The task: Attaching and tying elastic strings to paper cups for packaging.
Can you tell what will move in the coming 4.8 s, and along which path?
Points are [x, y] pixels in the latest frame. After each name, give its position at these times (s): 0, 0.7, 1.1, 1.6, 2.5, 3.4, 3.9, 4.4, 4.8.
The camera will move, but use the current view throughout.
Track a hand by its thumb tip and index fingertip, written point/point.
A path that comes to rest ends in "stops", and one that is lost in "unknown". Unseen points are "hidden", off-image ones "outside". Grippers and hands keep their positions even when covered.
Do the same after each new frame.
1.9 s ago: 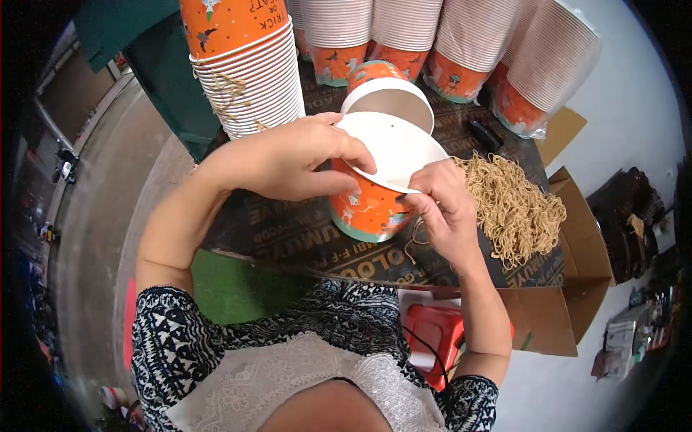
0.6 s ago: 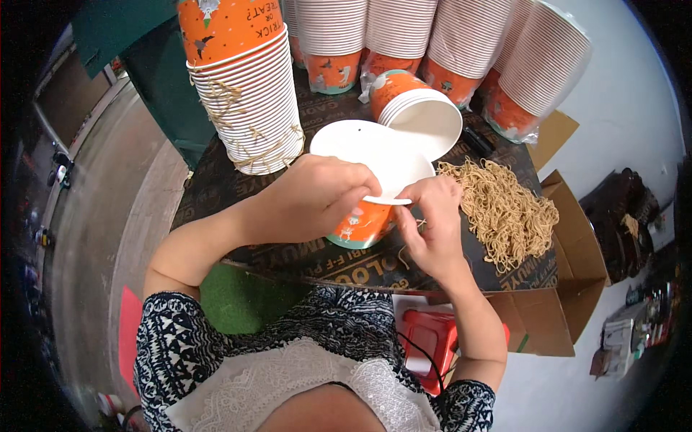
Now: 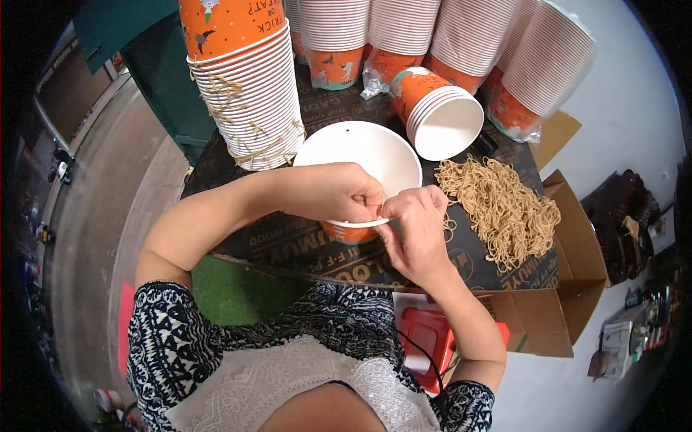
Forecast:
tan elastic string: [407, 249] [407, 249] [412, 232] [409, 244] [306, 241] [392, 263] [384, 249] [386, 224] [386, 223]
left hand: [368, 225]/[363, 223] [308, 94]/[307, 91] [292, 128]/[301, 120] [374, 282]/[385, 266] [146, 259]/[164, 263] [381, 263]/[380, 263] [356, 248]/[349, 256] [325, 194]/[317, 205] [361, 190]/[375, 180]
right hand: [378, 221]/[388, 213] [444, 210]/[443, 193] [416, 265]/[425, 259] [399, 277]/[402, 274] [464, 206]/[460, 197] [395, 270]/[394, 261] [384, 256]/[387, 259] [385, 228]/[393, 239] [382, 224]/[388, 233]

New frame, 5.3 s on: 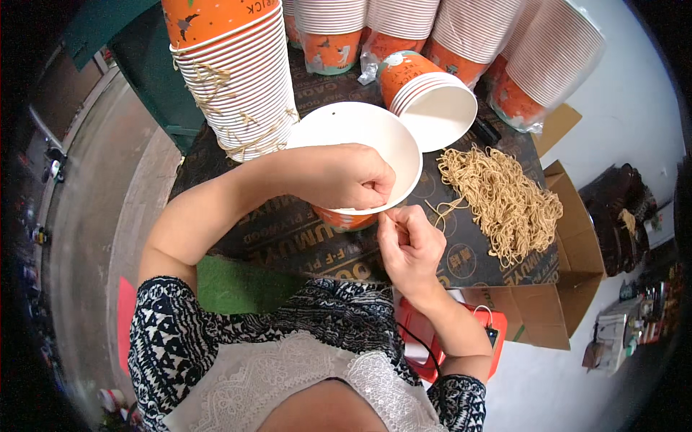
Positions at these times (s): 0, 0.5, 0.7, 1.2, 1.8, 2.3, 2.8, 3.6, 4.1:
orange Halloween paper cup: [354, 166] [354, 166] [354, 166] [359, 182] [362, 184] [358, 185] [361, 179] [363, 180] [357, 179]
tan elastic string: [387, 216] [385, 225] [395, 226] [420, 205] [422, 198] [411, 196] [407, 200] [411, 204] [409, 214]
left hand: [378, 203]/[368, 203] [385, 195]/[385, 202] [390, 207]/[391, 205] [401, 218]/[400, 211] [401, 220]/[397, 214] [390, 224]/[392, 213] [393, 213]/[389, 207] [392, 216]/[389, 209] [383, 205]/[382, 203]
right hand: [383, 215]/[389, 222] [388, 233]/[386, 232] [406, 231]/[404, 235] [423, 230]/[424, 219] [411, 224]/[416, 215] [417, 210]/[414, 196] [409, 212]/[405, 196] [415, 218]/[414, 200] [408, 238]/[409, 233]

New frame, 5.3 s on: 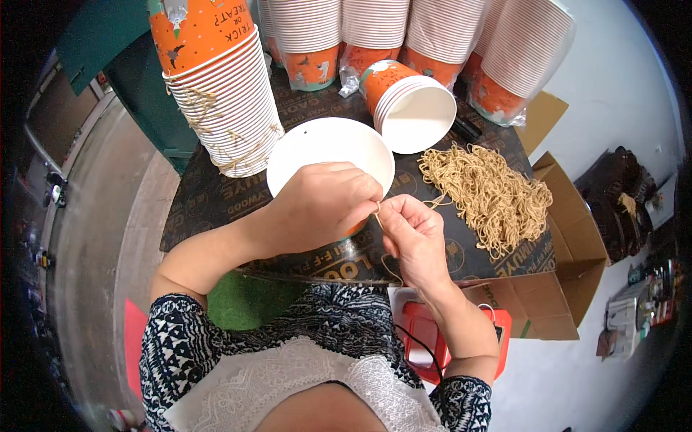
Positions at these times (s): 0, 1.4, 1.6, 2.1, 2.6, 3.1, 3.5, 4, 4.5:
orange Halloween paper cup: [332, 178] [322, 176] [326, 173] [336, 177] [352, 177] stops
tan elastic string: [381, 224] [378, 230] [384, 222] [429, 196] [402, 162] [431, 192] [417, 184] stops
left hand: [371, 212]/[372, 202] [347, 195]/[344, 199] [332, 174]/[332, 175] [274, 179]/[276, 171] [380, 248]/[385, 228] [382, 274]/[378, 283] [371, 281]/[358, 288] [328, 243]/[325, 256] [322, 243]/[318, 255]
right hand: [381, 205]/[376, 218] [399, 252]/[396, 248] [401, 247]/[401, 242] [452, 239]/[442, 246] [469, 210]/[451, 231] [455, 222]/[439, 216] [381, 281]/[381, 262] [379, 255]/[383, 257] [365, 252]/[373, 262]

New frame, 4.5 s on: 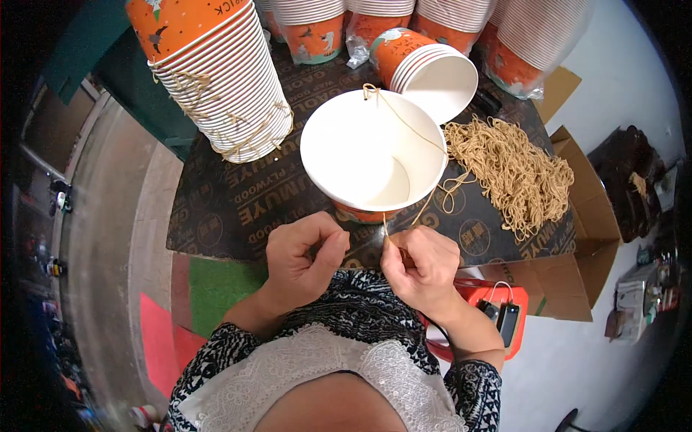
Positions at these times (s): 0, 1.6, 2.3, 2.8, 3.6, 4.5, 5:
orange Halloween paper cup: [372, 158] [358, 159] [357, 163] [357, 165] [370, 168] [366, 161] [356, 157]
tan elastic string: [446, 159] [428, 141] [427, 143] [428, 146] [379, 140] [402, 180] [398, 191]
left hand: [343, 234]/[338, 248] [375, 205]/[363, 205] [370, 185]/[382, 179] [383, 198]/[369, 207] [405, 214]/[407, 208] [401, 209]/[401, 203] [397, 197]/[396, 189]
right hand: [389, 241]/[399, 252] [395, 215]/[400, 212] [396, 225]/[402, 222] [399, 232]/[403, 225] [414, 181]/[408, 163] [421, 197]/[425, 191] [404, 208]/[413, 207]

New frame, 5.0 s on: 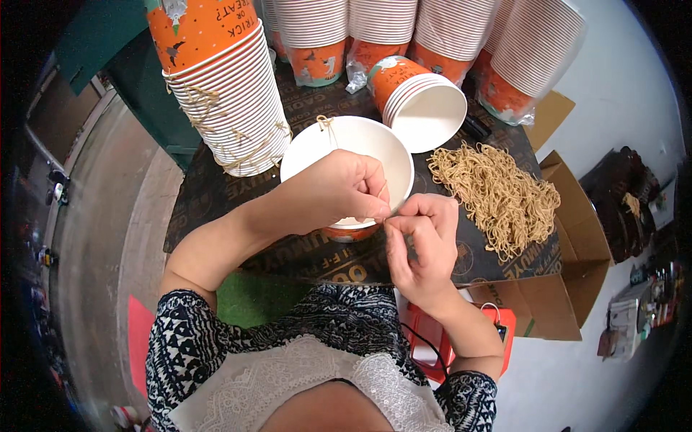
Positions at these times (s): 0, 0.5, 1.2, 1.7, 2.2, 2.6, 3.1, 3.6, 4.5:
orange Halloween paper cup: [347, 178] [351, 175] [350, 171] [352, 168] [352, 172] [356, 176] [356, 175] [360, 175] [379, 173]
tan elastic string: [384, 211] [382, 199] [381, 195] [372, 200] [381, 196] [380, 172] [380, 173] [384, 173] [417, 166]
left hand: [382, 216]/[382, 209] [374, 206]/[374, 197] [378, 201]/[374, 195] [368, 182]/[362, 186] [371, 200]/[366, 196] [364, 226]/[368, 221] [374, 218]/[371, 215] [371, 222]/[375, 213] [343, 203]/[337, 195]
right hand: [389, 227]/[396, 225] [396, 206]/[394, 198] [392, 213]/[399, 207] [399, 235]/[398, 227] [394, 214]/[398, 213] [391, 215]/[399, 215] [384, 225]/[387, 217] [391, 225]/[389, 222] [413, 226]/[416, 228]

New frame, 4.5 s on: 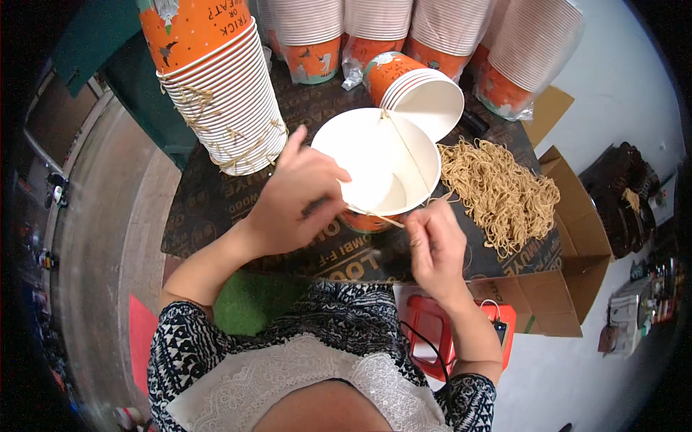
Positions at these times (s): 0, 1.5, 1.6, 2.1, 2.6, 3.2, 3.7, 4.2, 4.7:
orange Halloween paper cup: [375, 170] hidden outside [193, 1] [192, 17] [196, 28] stops
orange Halloween paper cup: [424, 108] [424, 108] [424, 108] [424, 108] [424, 108] [418, 107] [391, 103] [396, 110] [396, 117]
short stack of nested orange paper cups: [395, 80] [395, 80] [395, 80] [395, 80] [395, 80] [398, 67] [389, 62] [396, 67] [396, 67]
left hand: [338, 201]/[331, 193] outside outside outside outside [387, 95]/[379, 89] [350, 88]/[342, 85] [352, 103]/[346, 98] [361, 104]/[349, 108]
right hand: [410, 223]/[413, 225] [421, 193]/[415, 189] [423, 195]/[416, 192] [416, 203]/[410, 200] [411, 206]/[407, 203] [417, 198]/[413, 194] [424, 180]/[426, 165] [428, 151]/[438, 124] [433, 156]/[437, 129]

